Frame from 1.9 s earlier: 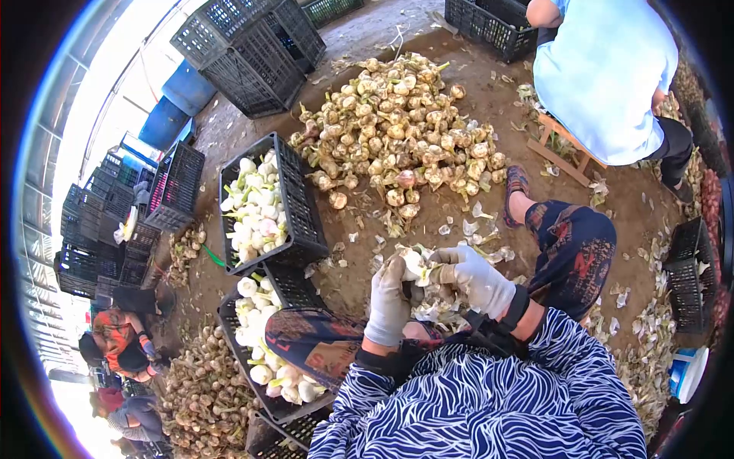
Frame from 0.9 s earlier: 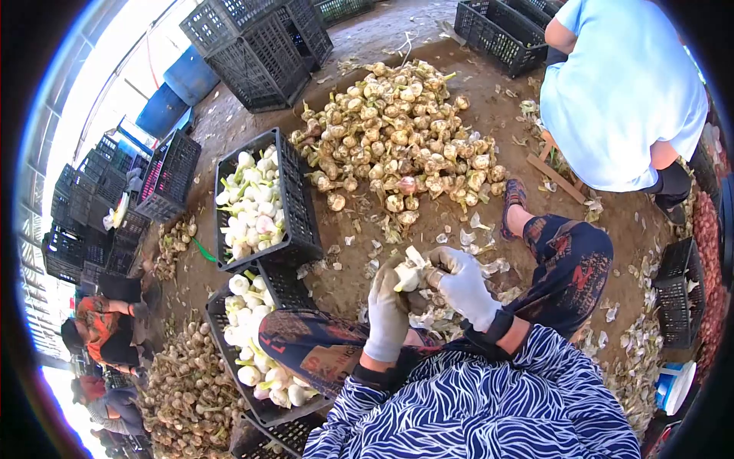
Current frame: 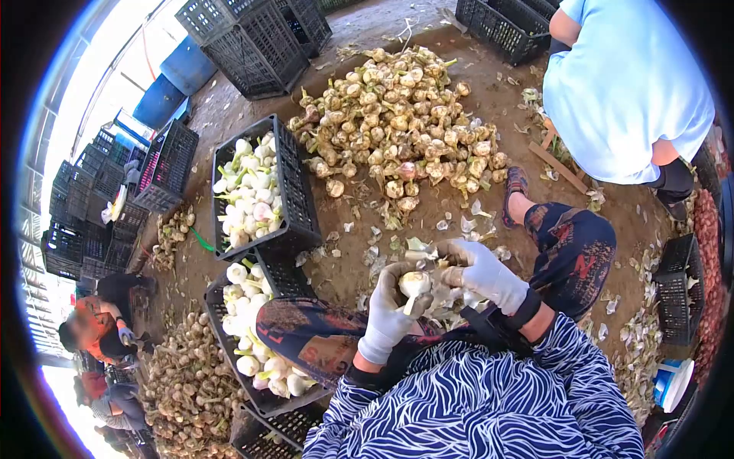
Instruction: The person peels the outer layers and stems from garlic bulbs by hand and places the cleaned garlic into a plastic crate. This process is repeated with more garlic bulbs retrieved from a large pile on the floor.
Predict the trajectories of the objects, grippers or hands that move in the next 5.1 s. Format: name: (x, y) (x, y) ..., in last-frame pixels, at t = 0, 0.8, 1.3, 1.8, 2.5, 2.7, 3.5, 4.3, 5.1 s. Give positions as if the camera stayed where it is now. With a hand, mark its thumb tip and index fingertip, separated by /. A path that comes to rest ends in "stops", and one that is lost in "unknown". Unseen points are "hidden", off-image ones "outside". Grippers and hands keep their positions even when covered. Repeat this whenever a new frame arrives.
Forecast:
small garlic bulb with stem: (414, 283) (412, 289) (413, 288) (396, 256) (406, 269) (407, 272) (406, 279) (402, 282) (383, 260)
left hand: (426, 294)/(408, 262) (423, 299)/(410, 266) (422, 294)/(405, 266) (399, 261)/(389, 239) (407, 286)/(400, 250) (410, 286)/(406, 252) (416, 282)/(390, 253) (402, 286)/(373, 236) (371, 263)/(369, 252)
right hand: (438, 278)/(427, 250) (429, 290)/(427, 283) (432, 285)/(433, 271) (416, 304)/(401, 279) (417, 260)/(420, 264) (423, 255)/(422, 266) (428, 280)/(421, 267) (419, 279)/(419, 270) (399, 272)/(404, 260)

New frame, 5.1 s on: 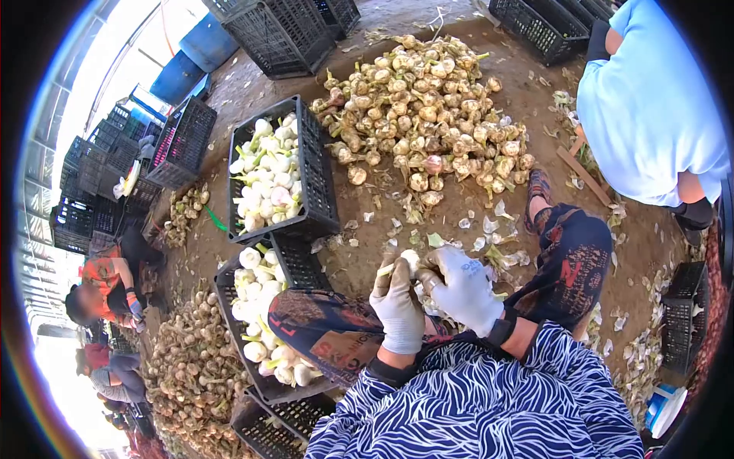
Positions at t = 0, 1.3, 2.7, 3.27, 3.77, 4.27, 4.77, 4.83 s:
left hand: (395, 265)/(393, 252) (390, 259)/(404, 247) (450, 238)/(455, 232) (450, 243)/(456, 236) (445, 235)/(448, 229) (387, 255)/(375, 255) (529, 305)/(532, 301) (518, 281)/(516, 278)
right hand: (423, 277)/(430, 265) (433, 273)/(428, 244) (471, 229)/(443, 233) (479, 234)/(451, 232) (488, 247)/(458, 224) (616, 127)/(600, 101) (582, 125)/(576, 125) (562, 133)/(560, 137)

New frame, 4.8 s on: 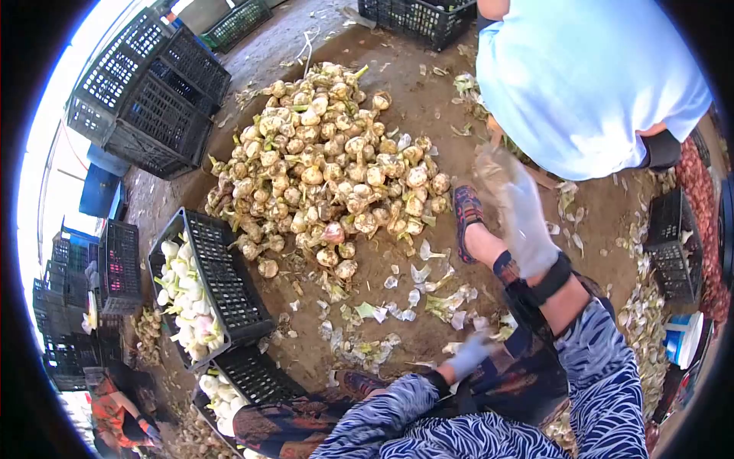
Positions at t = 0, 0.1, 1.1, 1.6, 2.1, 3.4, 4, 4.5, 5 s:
garlic bulb with long thick stem: hidden hidden hidden hidden hidden (336, 427) (327, 414) (326, 427) (335, 439)
pink-skinned garlic bulb: (333, 233) (333, 233) (340, 243) (330, 288) stops
left hand: (488, 348)/(492, 338) (466, 331)/(465, 324) (329, 222)/(315, 202) (310, 283)/(287, 268) (364, 305)/(342, 294) (361, 430)/(315, 404) (300, 413)/(324, 393) (289, 421)/(324, 415) (300, 432)/(333, 419)
right hand: (483, 158)/(477, 149) (462, 164)/(463, 161) (370, 176)/(382, 173) (360, 227)/(370, 223) (373, 211)/(384, 196) (342, 429)/(331, 409) (343, 430)/(341, 417) (393, 421)/(386, 380) (332, 441)/(334, 430)

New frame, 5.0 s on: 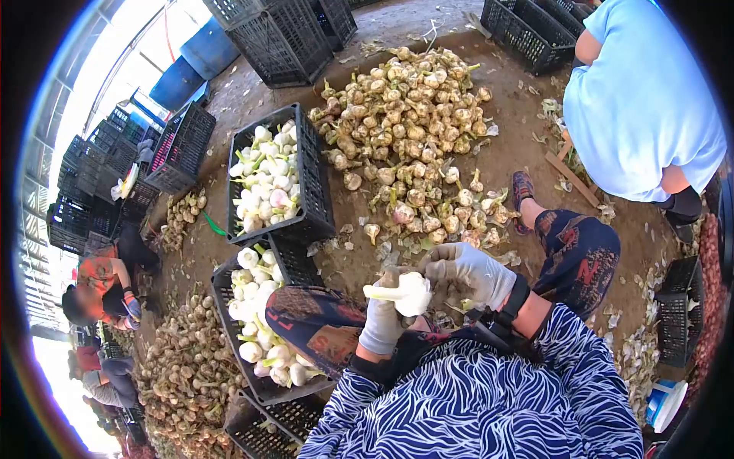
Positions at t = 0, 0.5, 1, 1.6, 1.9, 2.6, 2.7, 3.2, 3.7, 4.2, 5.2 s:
garlic bulb with long thick stem: (411, 294) (421, 262) (412, 276) (414, 283) (410, 283) (404, 289) (404, 287) (396, 283) (412, 287) (392, 285) (406, 256)
left hand: (386, 270)/(415, 275) (401, 272)/(396, 249) (397, 272)/(400, 252) (393, 273)/(401, 254) (385, 272)/(393, 252) (376, 292)/(379, 253) (394, 298)/(377, 249) (368, 275)/(390, 257) (392, 272)/(410, 263) (365, 268)/(389, 263) (400, 246)/(407, 234)
right hand: (428, 271)/(424, 271) (447, 263)/(448, 257) (449, 261)/(450, 249) (423, 282)/(423, 271) (432, 283)/(425, 272) (428, 284)/(419, 286) (426, 287)/(421, 285) (430, 250)/(432, 227) (423, 232)/(417, 234) (409, 286)/(413, 264) (415, 219)/(414, 211)

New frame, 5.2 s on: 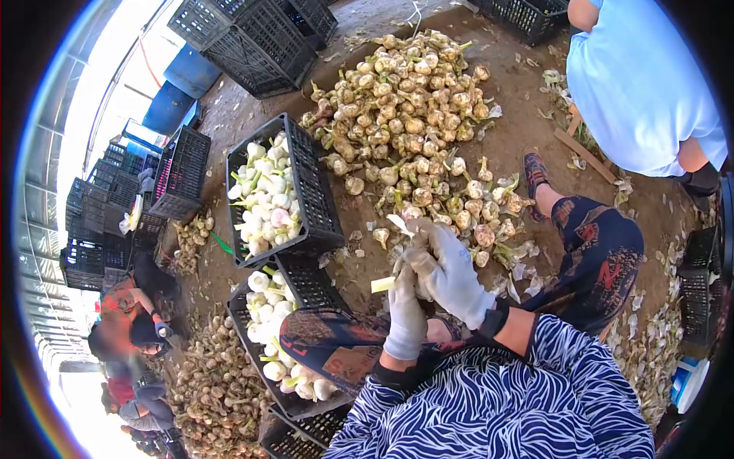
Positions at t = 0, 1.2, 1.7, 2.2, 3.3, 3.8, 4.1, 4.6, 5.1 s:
garlic bulb with long thick stem: (411, 279) (307, 233) hidden hidden hidden hidden hidden hidden hidden
garlic bulb with green stem: hidden hidden hidden (427, 259) (440, 277) (439, 272) (445, 278) (433, 276) (429, 266)
left hand: (404, 267)/(412, 249) (287, 230)/(315, 217) (370, 212)/(377, 212) (421, 252)/(421, 243) (457, 290)/(425, 251) (424, 267)/(441, 256) (454, 289)/(437, 263) (412, 277)/(427, 260) (417, 265)/(425, 251)
right hand: (414, 244)/(414, 230) (473, 246)/(453, 219) (466, 264)/(462, 255) (433, 268)/(430, 240) (470, 277)/(456, 270) (467, 268)/(460, 271) (463, 272)/(458, 274) (449, 278)/(444, 265) (447, 285)/(445, 272)

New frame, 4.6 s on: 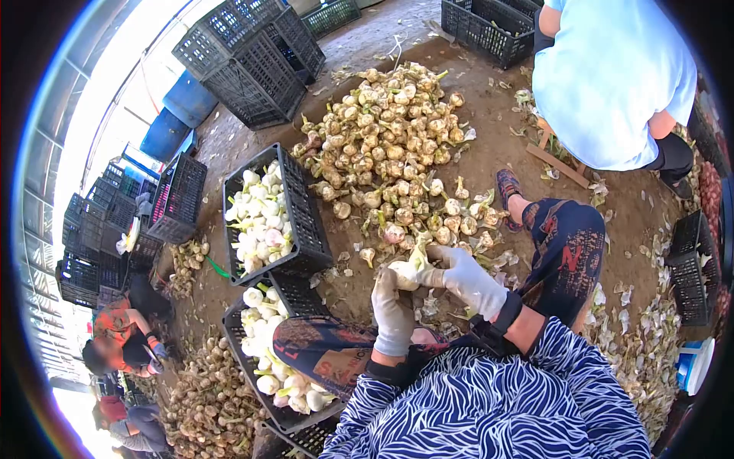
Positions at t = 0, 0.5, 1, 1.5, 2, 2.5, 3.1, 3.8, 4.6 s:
garlic bulb with green stem: (407, 272) (404, 264) (407, 269) (412, 266) (423, 283) (412, 279) (429, 277) (379, 282) hidden
left hand: (389, 273)/(403, 261) (392, 263)/(400, 253) (396, 264)/(409, 263) (387, 263)/(420, 256) (419, 296)/(426, 266) (419, 292)/(408, 261) (429, 290)/(414, 258) (361, 274)/(375, 266) (368, 246)/(367, 241)
right hand: (420, 271)/(416, 262) (421, 280)/(419, 271) (434, 265)/(434, 248) (436, 261)/(433, 251) (458, 244)/(461, 236) (443, 295)/(433, 266) (439, 253)/(438, 245) (461, 289)/(464, 274) (449, 248)/(453, 246)

